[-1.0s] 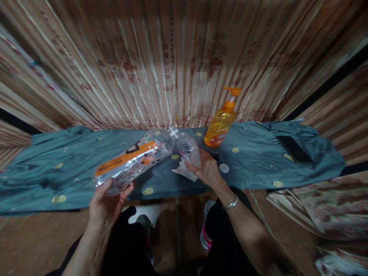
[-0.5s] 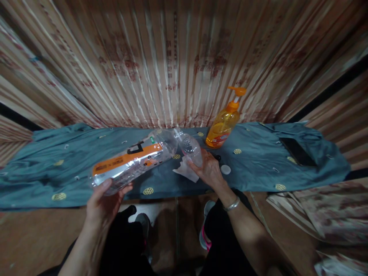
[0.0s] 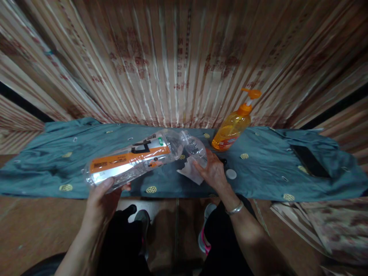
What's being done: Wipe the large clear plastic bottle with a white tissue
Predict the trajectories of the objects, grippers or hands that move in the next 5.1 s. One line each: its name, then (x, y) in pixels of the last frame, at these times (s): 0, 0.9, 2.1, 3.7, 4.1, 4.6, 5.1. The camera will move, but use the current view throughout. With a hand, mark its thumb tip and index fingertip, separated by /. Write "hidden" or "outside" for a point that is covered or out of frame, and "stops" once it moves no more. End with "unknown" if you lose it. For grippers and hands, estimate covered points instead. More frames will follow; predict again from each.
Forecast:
large clear plastic bottle with orange and silver label: (133, 161) (138, 162) (140, 163) (143, 163) stops
small clear plastic bottle: (195, 150) (203, 150) (205, 152) stops
left hand: (115, 178)/(115, 172) (124, 178)/(117, 156) (123, 181)/(111, 161) (124, 182)/(111, 162) (126, 182)/(110, 162) (125, 182)/(109, 160) (124, 183)/(112, 163)

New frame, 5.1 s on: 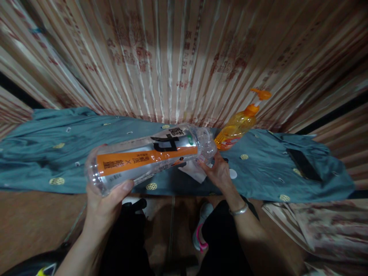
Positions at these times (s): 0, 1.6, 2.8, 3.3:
left hand: (127, 178)/(113, 156) (135, 177)/(113, 150) unknown

